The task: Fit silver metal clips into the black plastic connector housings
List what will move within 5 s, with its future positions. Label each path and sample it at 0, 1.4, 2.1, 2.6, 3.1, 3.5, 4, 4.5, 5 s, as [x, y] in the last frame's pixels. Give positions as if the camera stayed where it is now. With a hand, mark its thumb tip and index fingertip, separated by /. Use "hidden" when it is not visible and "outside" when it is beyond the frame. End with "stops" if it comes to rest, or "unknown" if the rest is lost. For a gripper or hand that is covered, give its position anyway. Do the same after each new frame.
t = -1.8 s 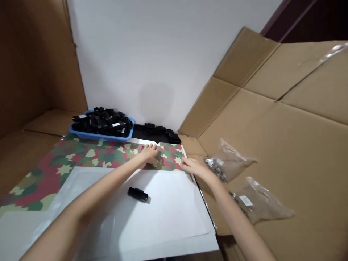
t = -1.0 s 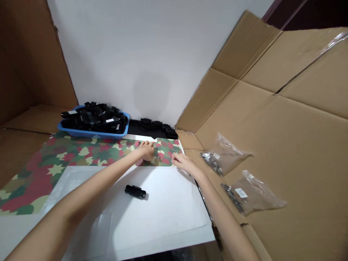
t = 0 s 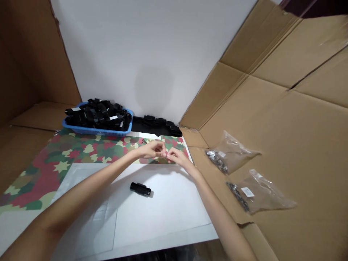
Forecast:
black plastic connector housing: [140, 189] [139, 139] [136, 142] [136, 144] [131, 149] [130, 149] [130, 149] [130, 147] [128, 141]
small silver metal clip: [166, 154] [161, 128] [150, 132] [149, 140] hidden hidden hidden hidden hidden
left hand: [166, 155]/[163, 155] [131, 137]/[133, 130] [131, 138]/[136, 130] [131, 144]/[134, 137] [135, 143]/[131, 146] [137, 144]/[133, 147] [140, 148]/[134, 148] [138, 144]/[131, 145] [136, 135]/[128, 138]
right hand: [166, 156]/[168, 159] [163, 126]/[167, 134] [150, 130]/[159, 140] [147, 144]/[146, 142] [139, 146]/[137, 148] [140, 147]/[137, 149] [139, 147]/[138, 149] [138, 147]/[139, 146] [136, 143]/[143, 140]

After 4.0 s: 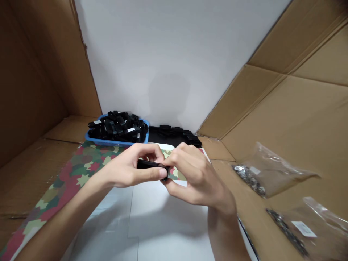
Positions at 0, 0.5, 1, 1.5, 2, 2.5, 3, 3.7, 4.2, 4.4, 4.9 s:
black plastic connector housing: [153, 166] [152, 163] [151, 157] [153, 155] [172, 145] [195, 136] [195, 140] [189, 155] [189, 159] [189, 162] [180, 162]
small silver metal clip: hidden hidden hidden [168, 154] hidden hidden hidden [215, 160] [219, 165] [219, 167] hidden
small silver metal clip: hidden hidden hidden hidden hidden hidden [164, 139] [169, 152] [171, 154] [170, 156] hidden
left hand: [169, 173]/[161, 170] [167, 167]/[158, 167] [164, 156]/[154, 158] [163, 155]/[154, 156] [160, 140]/[163, 147] [160, 158]/[161, 161] [164, 136]/[157, 139] [166, 150]/[165, 154] [173, 153]/[172, 150] [175, 155]/[170, 153] [163, 163]/[167, 159]
right hand: [167, 170]/[165, 173] [165, 169]/[166, 168] [164, 165]/[170, 161] [170, 160]/[174, 162] [179, 152]/[183, 149] [199, 141]/[203, 137] [203, 146]/[207, 142] [199, 159]/[201, 158] [196, 163]/[204, 163] [194, 166]/[201, 162] [200, 154]/[190, 144]

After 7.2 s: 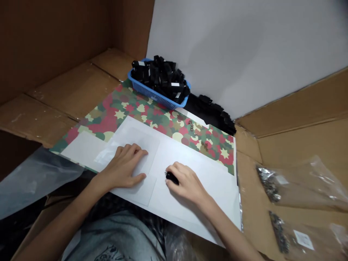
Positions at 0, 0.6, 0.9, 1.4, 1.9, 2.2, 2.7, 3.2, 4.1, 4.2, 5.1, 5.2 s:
black plastic connector housing: [173, 178] [166, 185] [165, 185] [165, 184] [165, 185] [164, 185] [163, 186] [164, 188] [193, 199] [189, 198] [185, 190] [185, 190]
small white label sticker: hidden hidden hidden hidden hidden hidden [151, 179] [151, 184] [157, 182] [162, 183] [176, 190] [175, 191]
left hand: [144, 173]/[146, 155] [145, 175]/[147, 156] [145, 175]/[147, 157] [146, 175]/[147, 157] [145, 174]/[147, 157] [145, 175]/[147, 157] [145, 175]/[147, 157] [143, 170]/[146, 158] [156, 180]/[164, 183] [161, 186]/[165, 185] [178, 196]/[174, 193] [178, 196]/[175, 193]
right hand: [170, 178]/[167, 176] [162, 182]/[159, 183] [161, 182]/[158, 182] [161, 182]/[158, 182] [160, 183]/[157, 179] [160, 184]/[156, 179] [158, 187]/[151, 182] [161, 190]/[157, 181] [199, 189]/[196, 179] [195, 186]/[191, 179] [192, 185]/[191, 179] [192, 185]/[190, 179]

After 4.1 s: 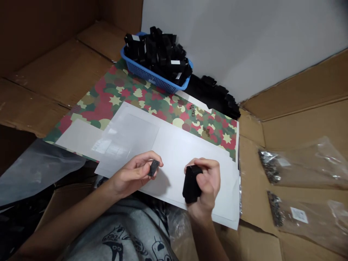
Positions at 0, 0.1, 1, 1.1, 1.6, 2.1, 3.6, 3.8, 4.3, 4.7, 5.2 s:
black plastic connector housing: [192, 183] [187, 182] [184, 174] [184, 175] [182, 175] [182, 173] hidden hidden hidden hidden hidden
small white label sticker: [154, 168] [159, 169] [174, 176] [173, 176] [179, 178] [180, 173] hidden hidden hidden hidden hidden
left hand: [152, 166]/[161, 169] [158, 172]/[162, 171] [176, 181]/[172, 178] [177, 181]/[173, 178] [175, 176]/[174, 174] [184, 174]/[174, 172] [137, 10]/[130, 23] [128, 15]/[123, 26] outside/[156, 1] [189, 64]/[182, 69] [182, 82]/[178, 86]
right hand: [198, 173]/[195, 163] [194, 171]/[190, 164] [191, 170]/[190, 163] [191, 170]/[189, 163] [194, 162]/[185, 159] [193, 159]/[184, 158] unknown

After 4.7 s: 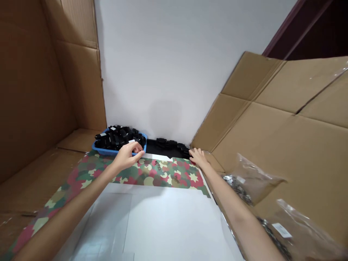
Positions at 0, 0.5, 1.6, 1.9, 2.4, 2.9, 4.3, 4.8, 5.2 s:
black plastic connector housing: hidden hidden [162, 217] [162, 217] [162, 217] [162, 217] [156, 163] stops
small silver metal clip: hidden hidden hidden [165, 161] [160, 157] [186, 148] [172, 155] [171, 154] [169, 156]
left hand: [143, 151]/[141, 154] [143, 160]/[142, 162] [157, 163]/[154, 165] [161, 161]/[161, 166] [161, 157]/[158, 162] [158, 216]/[166, 201] [156, 163]/[156, 158] stops
right hand: [188, 157]/[190, 153] [185, 154]/[185, 153] [174, 180]/[166, 176] [170, 160]/[167, 164] [164, 153]/[163, 157] [186, 148]/[188, 151] [176, 155]/[177, 161] [174, 154]/[177, 160] [170, 156]/[172, 161]

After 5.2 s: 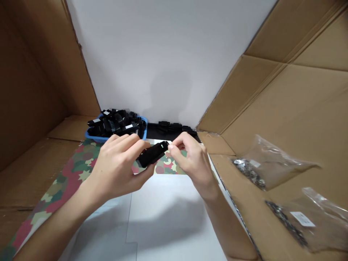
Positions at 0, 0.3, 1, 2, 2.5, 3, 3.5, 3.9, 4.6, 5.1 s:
black plastic connector housing: [153, 154] [152, 153] [150, 160] [147, 154] [147, 154] [149, 154] [149, 153] [152, 152] [182, 133] [184, 135]
left hand: [151, 156]/[149, 151] [149, 158]/[149, 152] [161, 161]/[156, 170] [158, 154]/[152, 161] [158, 153]/[151, 161] [160, 154]/[152, 160] [161, 153]/[151, 158] [163, 152]/[155, 159] [159, 156]/[161, 158] [160, 154]/[160, 157]
right hand: [170, 145]/[173, 151] [175, 149]/[173, 143] [161, 163]/[158, 161] [154, 156]/[163, 157] [154, 157]/[161, 157] [157, 156]/[165, 157] [161, 154]/[167, 158] [162, 160]/[159, 150] [192, 135]/[195, 134] [192, 139]/[197, 138]

